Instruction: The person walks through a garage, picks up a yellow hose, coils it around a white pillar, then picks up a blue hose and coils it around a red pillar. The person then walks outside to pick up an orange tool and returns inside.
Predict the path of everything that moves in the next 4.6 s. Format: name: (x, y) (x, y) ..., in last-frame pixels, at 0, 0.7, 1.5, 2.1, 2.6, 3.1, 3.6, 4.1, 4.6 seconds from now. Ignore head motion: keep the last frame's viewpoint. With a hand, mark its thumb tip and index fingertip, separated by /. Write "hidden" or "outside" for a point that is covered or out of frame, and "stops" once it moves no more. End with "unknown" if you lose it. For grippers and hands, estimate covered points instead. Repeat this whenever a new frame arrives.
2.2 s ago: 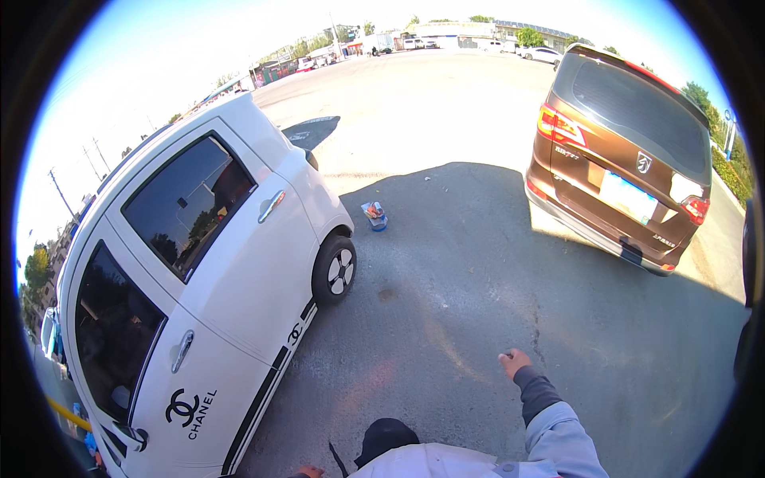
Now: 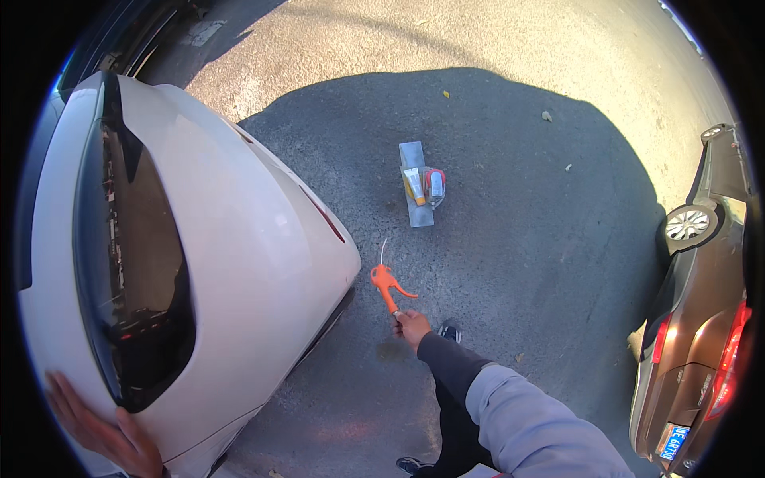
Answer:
orange air blow gun: (386, 287) outside outside outside outside outside outside outside outside
right hand: (397, 313)/(394, 319) outside outside outside outside outside outside stops

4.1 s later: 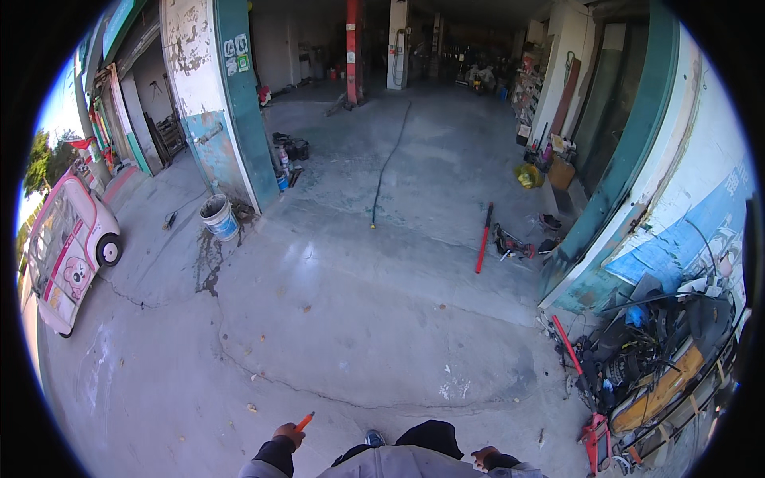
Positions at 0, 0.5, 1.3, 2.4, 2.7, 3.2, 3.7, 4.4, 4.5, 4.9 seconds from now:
orange air blow gun: (304, 423) (305, 330) (320, 197) (370, 108) (373, 94) (387, 73) (423, 58) (486, 88) (489, 98) (496, 113)
dark blue air hose with yellow coupler: (390, 158) (390, 158) (390, 158) (396, 149) (405, 136) (403, 116) (415, 94) (440, 126) (439, 125) (441, 120)
left hand: (305, 436)/(297, 436) (307, 335)/(298, 339) (322, 195)/(320, 198) (371, 107)/(369, 108) (374, 93)/(372, 95) (387, 73)/(386, 73) (418, 54)/(415, 45) (397, 97)/(395, 98) (404, 88)/(401, 89) (428, 79)/(424, 78)
right hand: (469, 457)/(469, 458) (448, 341)/(450, 347) (377, 222)/(379, 225) (383, 120)/(383, 118) (386, 104)/(386, 103) (397, 76)/(395, 77) (428, 63)/(423, 65) (483, 88)/(482, 90) (486, 98)/(486, 100) (491, 113)/(493, 115)

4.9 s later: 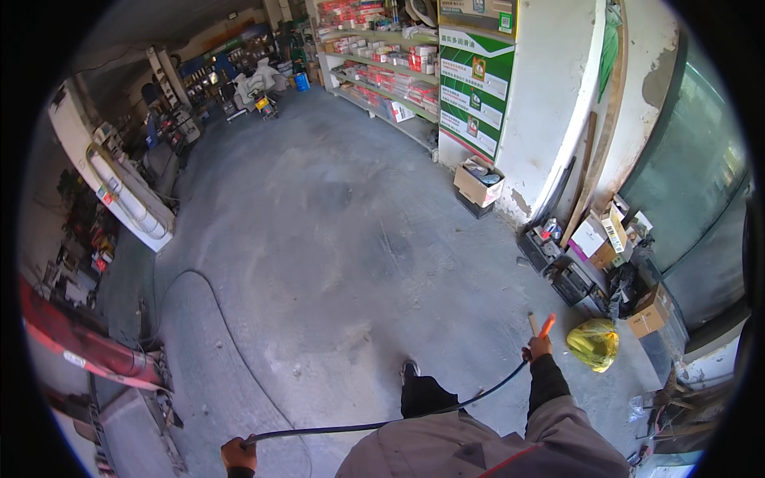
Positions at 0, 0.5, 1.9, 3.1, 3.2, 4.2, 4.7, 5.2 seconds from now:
orange air blow gun: (546, 327) (449, 208) (393, 133) (383, 167) (381, 167) (263, 155) (297, 135) (297, 149)
dark blue air hose with yellow coupler: (388, 424) (347, 311) (322, 152) (351, 141) (351, 141) (336, 130) (320, 143) (293, 155)
left hand: (251, 438)/(243, 451) (223, 323)/(215, 334) (281, 111)/(273, 118) (368, 86)/(368, 87) (368, 86)/(368, 87) (355, 100)/(361, 97) (311, 106)/(318, 100) (293, 115)/(301, 108)
right hand: (531, 340)/(534, 336) (442, 225)/(445, 223) (386, 133)/(391, 137) (374, 164)/(375, 171) (372, 163)/(372, 171) (267, 155)/(270, 157) (294, 138)/(295, 139) (293, 150)/(296, 151)

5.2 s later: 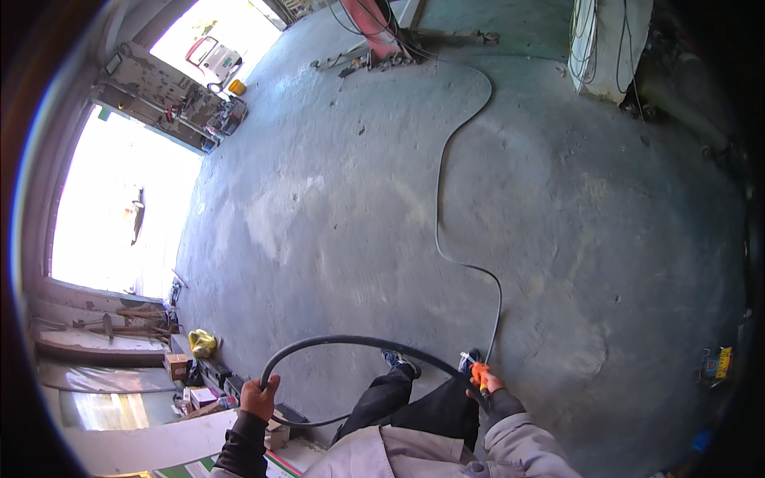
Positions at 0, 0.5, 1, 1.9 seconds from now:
orange air blow gun: (479, 375) (441, 298) (328, 232) (282, 159)
dark blue air hose with yellow coupler: (373, 342) (354, 301) (282, 273) (260, 218)
left hand: (274, 377)/(266, 397) (279, 337)/(277, 353) (240, 316)/(245, 328) (233, 278)/(244, 285)
right hand: (489, 367)/(479, 370) (445, 293)/(435, 302) (331, 226)/(332, 238) (282, 156)/(286, 165)

